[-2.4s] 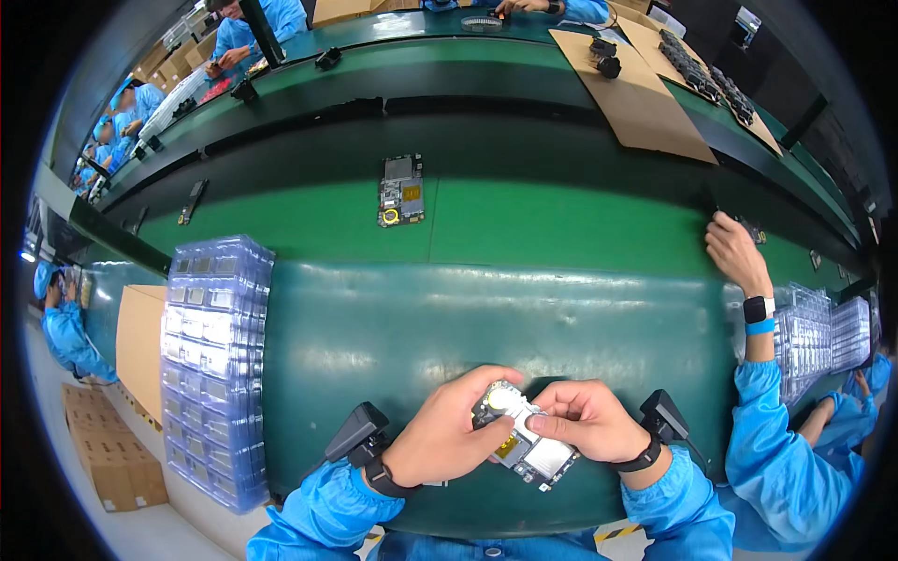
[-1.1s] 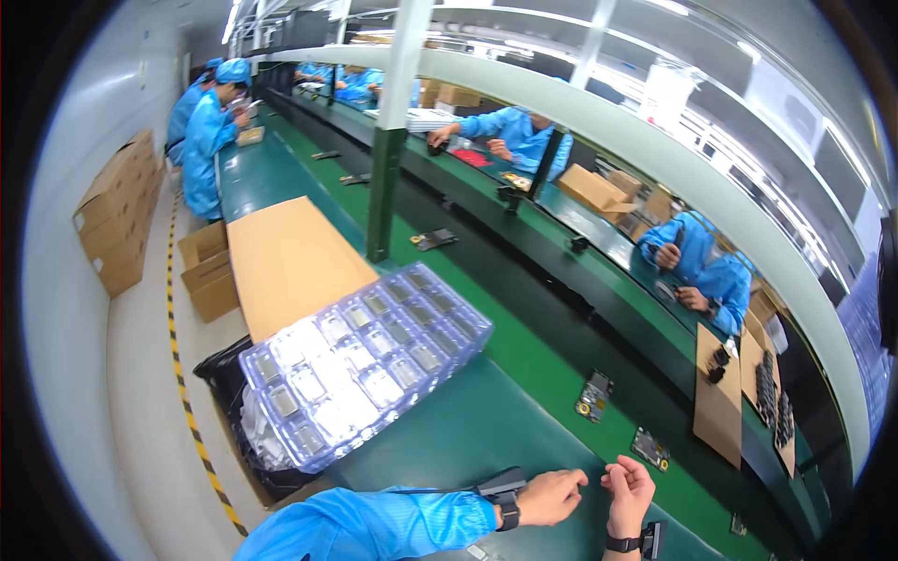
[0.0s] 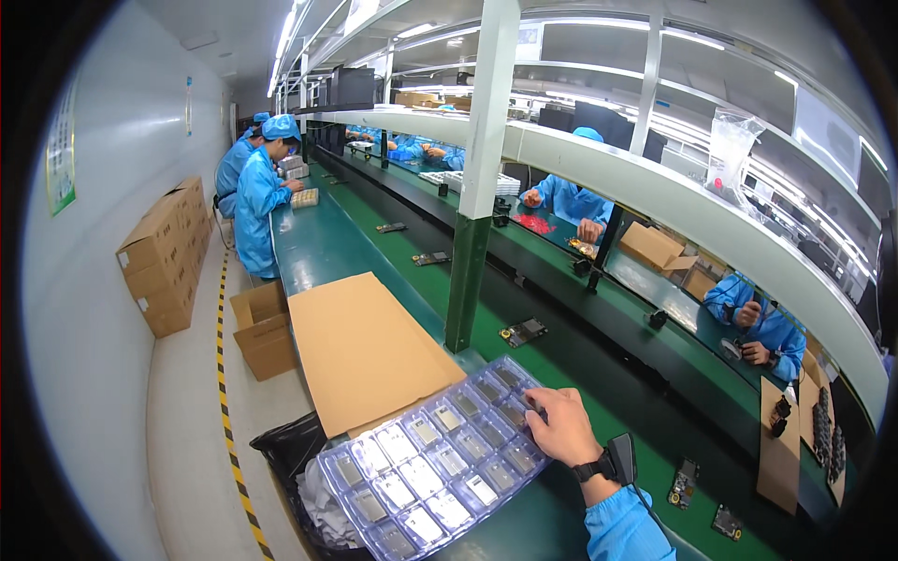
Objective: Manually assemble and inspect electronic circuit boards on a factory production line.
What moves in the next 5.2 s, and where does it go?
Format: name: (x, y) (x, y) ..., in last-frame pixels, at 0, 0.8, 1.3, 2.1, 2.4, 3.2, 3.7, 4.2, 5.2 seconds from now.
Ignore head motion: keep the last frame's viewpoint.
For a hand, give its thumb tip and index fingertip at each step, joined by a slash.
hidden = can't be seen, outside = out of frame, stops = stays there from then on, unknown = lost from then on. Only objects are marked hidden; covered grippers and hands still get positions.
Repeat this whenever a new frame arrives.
circuit board with yellow ring: (683, 484) (683, 484) (683, 484) (683, 484) (721, 506) outside outside stops
small metal shield cover: (533, 408) hidden hidden outside outside outside outside stops
right hand: (531, 416)/(530, 394) (549, 402)/(548, 395) (688, 550)/(688, 545) outside outside outside outside stops

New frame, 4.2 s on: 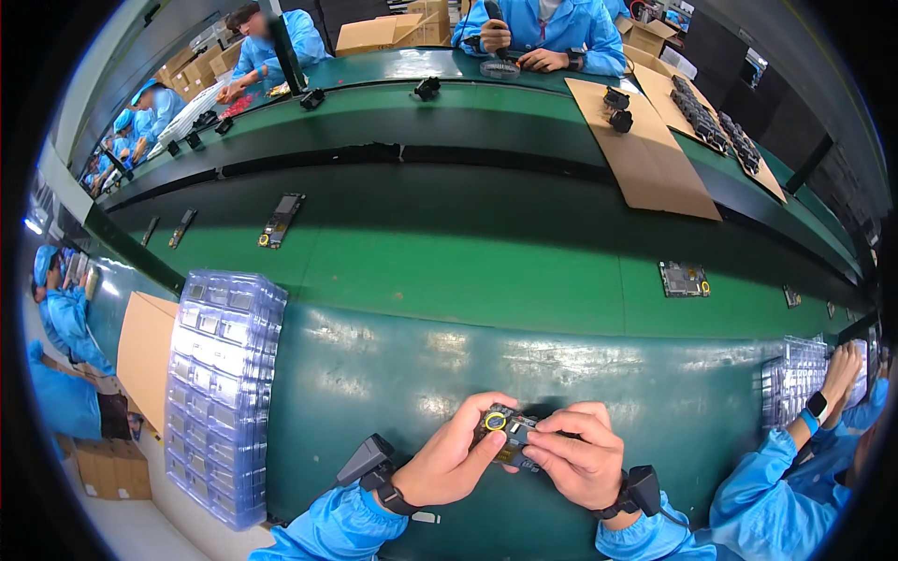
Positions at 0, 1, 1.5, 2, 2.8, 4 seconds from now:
left hand: (503, 435)/(513, 403) (500, 439)/(512, 405) (500, 436)/(507, 410) (501, 436)/(504, 411) (503, 454)/(502, 415) (498, 453)/(502, 422)

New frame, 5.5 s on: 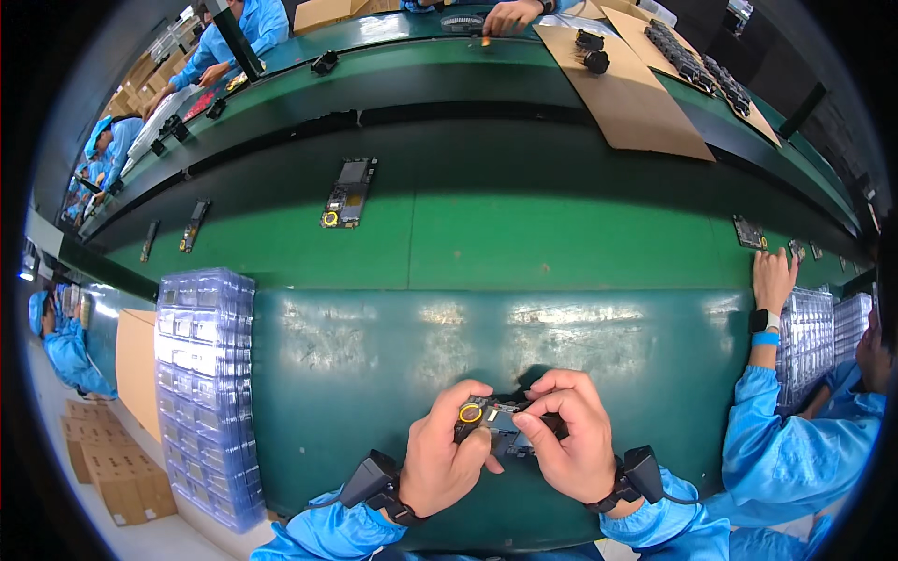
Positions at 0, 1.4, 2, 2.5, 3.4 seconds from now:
circuit board with yellow ring: (498, 426) (506, 440) (505, 445) (501, 449) (496, 384)
small metal shield cover: (501, 418) (505, 428) (506, 428) (504, 425) (519, 354)
left hand: (482, 429)/(484, 386) (487, 434)/(495, 395) (493, 418)/(492, 396) (490, 416)/(494, 382) (380, 303)/(360, 280)
right hand: (521, 419)/(533, 412) (522, 433)/(528, 410) (516, 443)/(517, 432) (517, 438)/(511, 435) (530, 354)/(533, 369)

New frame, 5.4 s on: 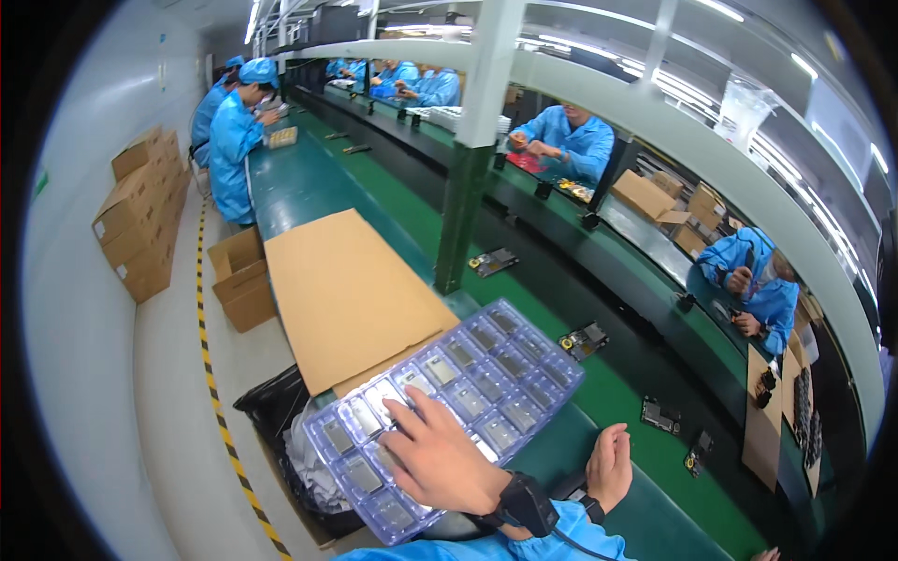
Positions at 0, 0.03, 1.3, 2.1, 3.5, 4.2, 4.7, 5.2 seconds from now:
circuit board with yellow ring: (584, 341) (584, 341) (584, 341) (584, 341) (639, 394) (781, 452) (811, 478) (824, 479)
small metal shield cover: hidden hidden hidden (665, 515) (648, 519) (626, 530) (618, 543) (673, 536)
left hand: (625, 436)/(621, 425) (625, 437)/(622, 425) (625, 436)/(625, 430) (613, 432)/(611, 426) (614, 405)/(608, 369) (718, 438)/(723, 406) (736, 472)/(747, 434) (739, 495)/(760, 454)
right hand: (404, 463)/(391, 438) (404, 462)/(393, 441) (684, 517)/(683, 501) (667, 514)/(665, 498) (653, 523)/(644, 515) (638, 533)/(632, 526) (623, 551)/(625, 543) (706, 533)/(716, 525)

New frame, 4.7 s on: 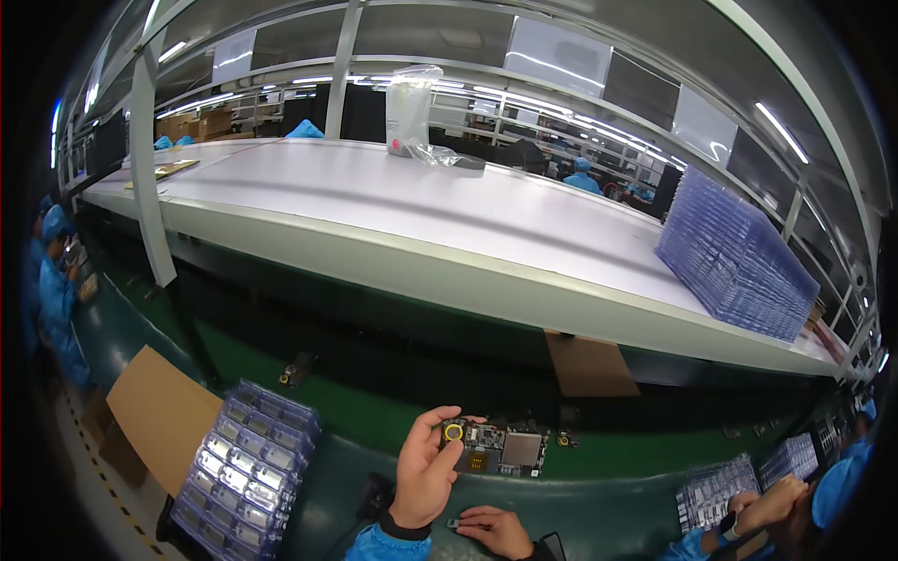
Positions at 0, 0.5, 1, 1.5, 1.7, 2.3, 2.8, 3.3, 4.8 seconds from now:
circuit board with yellow ring: (495, 447) (492, 463) (503, 472) (500, 477) stops
small metal shield cover: (453, 523) (478, 506) (513, 478) (507, 482) stops
left hand: (459, 444)/(454, 408) (471, 465)/(473, 423) (484, 480)/(494, 440) (486, 484)/(498, 446) (486, 485)/(497, 450) (487, 481)/(498, 454) (487, 484)/(498, 452) (485, 484)/(497, 452) (494, 478)/(494, 457)
right hand: (462, 528)/(461, 520) (531, 485)/(533, 476) (513, 503)/(524, 493) (501, 505)/(515, 491) stops

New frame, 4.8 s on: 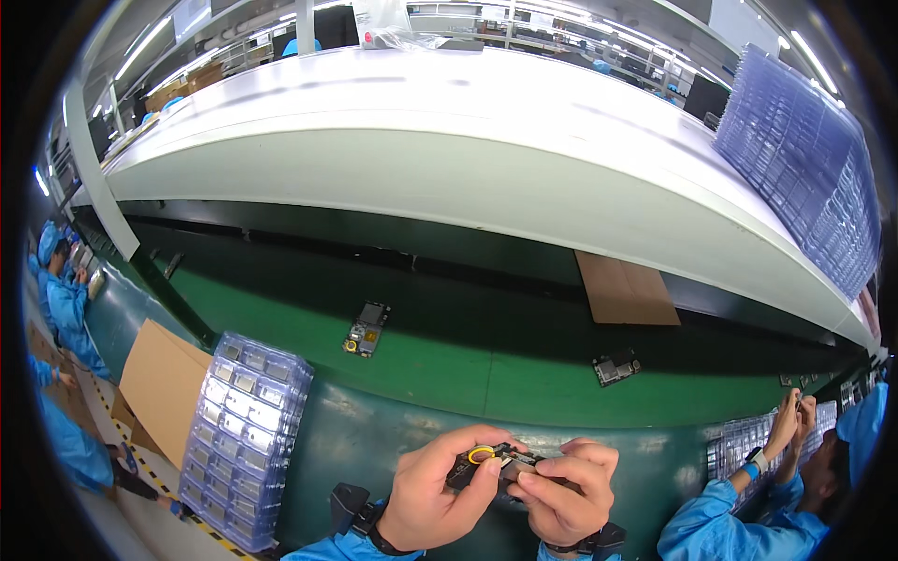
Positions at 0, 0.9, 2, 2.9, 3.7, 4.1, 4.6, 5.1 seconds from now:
circuit board with yellow ring: (501, 467) (508, 476) (495, 481) (504, 467) (465, 427) (522, 378) stops
circuit board with yellow ring: (366, 328) (366, 328) (366, 328) (366, 328) (366, 328) (366, 328) (343, 397) (307, 396)
small metal shield cover: (515, 467) (521, 466) (512, 458) (506, 444) (479, 411) hidden hidden hidden
left hand: (494, 461)/(495, 434) (496, 459)/(508, 431) (500, 448)/(499, 409) (504, 437)/(515, 409) (462, 384)/(454, 365) (450, 367)/(420, 348) (461, 356)/(448, 332) (451, 338)/(431, 315)
right hand: (500, 494)/(518, 480) (537, 468)/(529, 457) (518, 473)/(515, 460) (500, 444)/(519, 453) (487, 411)/(488, 420) (505, 398)/(503, 388) (439, 434)/(438, 415) (256, 387)/(241, 373)

